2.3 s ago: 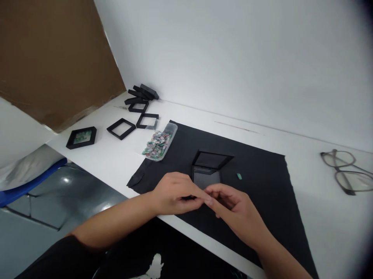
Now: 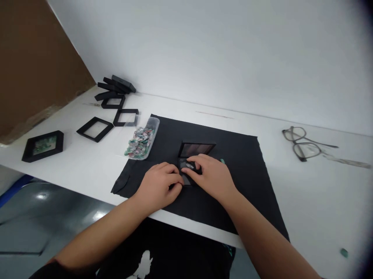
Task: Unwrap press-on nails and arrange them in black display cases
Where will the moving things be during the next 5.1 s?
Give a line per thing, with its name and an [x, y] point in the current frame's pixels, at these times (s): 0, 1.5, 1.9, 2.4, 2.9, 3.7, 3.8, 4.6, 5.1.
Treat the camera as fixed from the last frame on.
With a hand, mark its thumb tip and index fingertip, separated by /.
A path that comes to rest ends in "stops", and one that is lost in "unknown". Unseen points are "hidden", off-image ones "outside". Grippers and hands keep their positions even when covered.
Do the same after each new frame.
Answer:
translucent gray press-on nail: [190, 165] hidden [178, 172] [182, 172] [182, 171] [190, 165] [188, 165] [185, 166] [183, 166]
left hand: [178, 180]/[183, 185] [191, 182]/[183, 182] [182, 174]/[177, 179] [181, 175]/[180, 174] [180, 175]/[179, 175] [184, 178]/[185, 164] [185, 181]/[187, 167] [185, 181]/[184, 172] [177, 172]/[167, 181]
right hand: [185, 168]/[187, 162] [183, 171]/[188, 181] [176, 175]/[176, 174] [178, 176]/[176, 172] [177, 175]/[177, 174] [191, 168]/[191, 162] [190, 168]/[189, 163] [190, 170]/[192, 171] [194, 171]/[187, 166]

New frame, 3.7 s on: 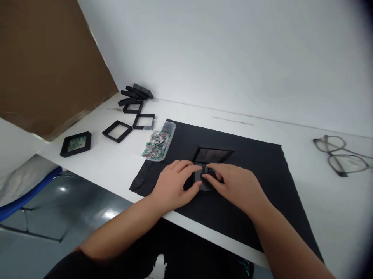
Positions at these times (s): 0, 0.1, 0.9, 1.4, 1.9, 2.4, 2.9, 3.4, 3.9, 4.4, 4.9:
translucent gray press-on nail: [206, 170] [203, 170] [200, 171] [199, 171] [196, 169] [196, 168] [200, 168] [203, 168] [199, 167] stops
left hand: [200, 182]/[201, 168] [201, 185]/[202, 172] [200, 186]/[199, 177] [193, 176]/[182, 184] [187, 187]/[182, 199] [191, 184]/[184, 197] [196, 188]/[184, 198] [196, 188]/[183, 198] [198, 190]/[184, 200] [156, 141]/[159, 135] [157, 131]/[160, 130]
right hand: [207, 173]/[207, 167] [205, 173]/[204, 168] [206, 175]/[207, 177] [210, 177]/[202, 171] [211, 181]/[198, 176] [205, 173]/[197, 166] [200, 170]/[192, 163] [207, 169]/[203, 166] [202, 169]/[199, 165] [203, 169]/[201, 167] [205, 170]/[203, 169]

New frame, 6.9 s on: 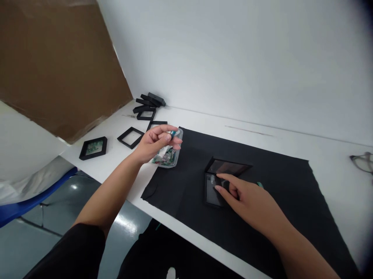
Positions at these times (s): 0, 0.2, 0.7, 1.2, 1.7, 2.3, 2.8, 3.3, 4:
turquoise press-on nail: [173, 133] [174, 136] [172, 131] [210, 174] [231, 198] [231, 185] [223, 188] [222, 187] [220, 181]
left hand: [170, 136]/[177, 130] [171, 135]/[180, 131] [168, 132]/[170, 129] [199, 181]/[202, 194] [227, 205]/[216, 209] [213, 174]/[216, 162] [216, 187]/[218, 184] [209, 169]/[211, 170] [202, 161]/[204, 162]
right hand: [218, 186]/[217, 177] [218, 186]/[217, 178] [219, 186]/[217, 179] [226, 184]/[221, 175] [233, 195]/[229, 193] [233, 181]/[234, 185] [224, 181]/[228, 187] [222, 187]/[222, 186] [238, 185]/[232, 180]

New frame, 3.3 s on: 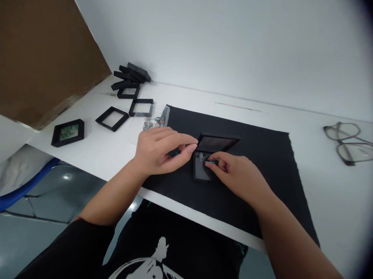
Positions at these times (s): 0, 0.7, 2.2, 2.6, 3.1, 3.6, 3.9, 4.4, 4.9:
turquoise press-on nail: [209, 163] [204, 156] stops
pale pink press-on nail: hidden hidden hidden hidden [151, 120] [151, 119] [161, 118] [218, 160] [215, 161]
left hand: [194, 144]/[196, 145] [187, 137]/[189, 138] [157, 135]/[162, 127] [152, 134]/[164, 126] [151, 122]/[158, 107] [155, 115]/[163, 96] [169, 110]/[175, 82] [226, 159]/[215, 141] [223, 162]/[212, 144]
right hand: [208, 163]/[209, 162] [223, 160]/[218, 156] [217, 156]/[215, 156] [212, 158]/[212, 157] [209, 161]/[209, 159] [209, 161]/[207, 159] [211, 160]/[208, 159] [216, 172]/[239, 146] [215, 163]/[213, 156]

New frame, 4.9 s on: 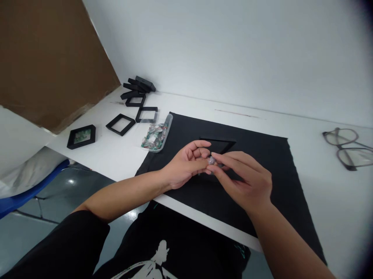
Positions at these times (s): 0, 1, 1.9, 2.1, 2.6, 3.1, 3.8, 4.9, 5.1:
clear plastic tub of press-on nails: [157, 134] [157, 134] [157, 134] [157, 134] [155, 130] [157, 128] [149, 129] stops
left hand: [218, 161]/[210, 146] [165, 125]/[161, 126] [151, 131]/[156, 123] [153, 141]/[159, 129] [150, 132]/[164, 126] [156, 126]/[161, 114] [161, 121]/[163, 117] [154, 138]/[166, 129] [155, 137]/[164, 134]

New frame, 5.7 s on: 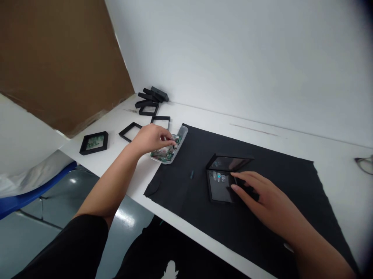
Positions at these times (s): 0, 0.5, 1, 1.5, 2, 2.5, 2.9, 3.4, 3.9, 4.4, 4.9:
silvery press-on nail: [175, 145] [173, 141] [187, 151] [234, 186] [237, 181] [250, 191] [252, 191] [246, 184] [246, 191] [255, 183] [229, 179]
left hand: [175, 143]/[170, 142] [173, 139]/[173, 139] [187, 145]/[181, 142] [228, 193]/[217, 187] [229, 186]/[230, 183] [245, 197]/[244, 194] [248, 193]/[246, 197] [247, 186]/[237, 194] [247, 193]/[240, 200] [235, 168]/[227, 173] [215, 154]/[220, 174]
right hand: [233, 185]/[229, 174] [233, 185]/[230, 175] [234, 185]/[230, 175] [232, 185]/[224, 179] [242, 185]/[235, 179] [241, 190]/[236, 181] [239, 196]/[259, 184] [245, 190]/[252, 188] [240, 193]/[247, 185] [252, 187]/[249, 177] [231, 184]/[227, 175]

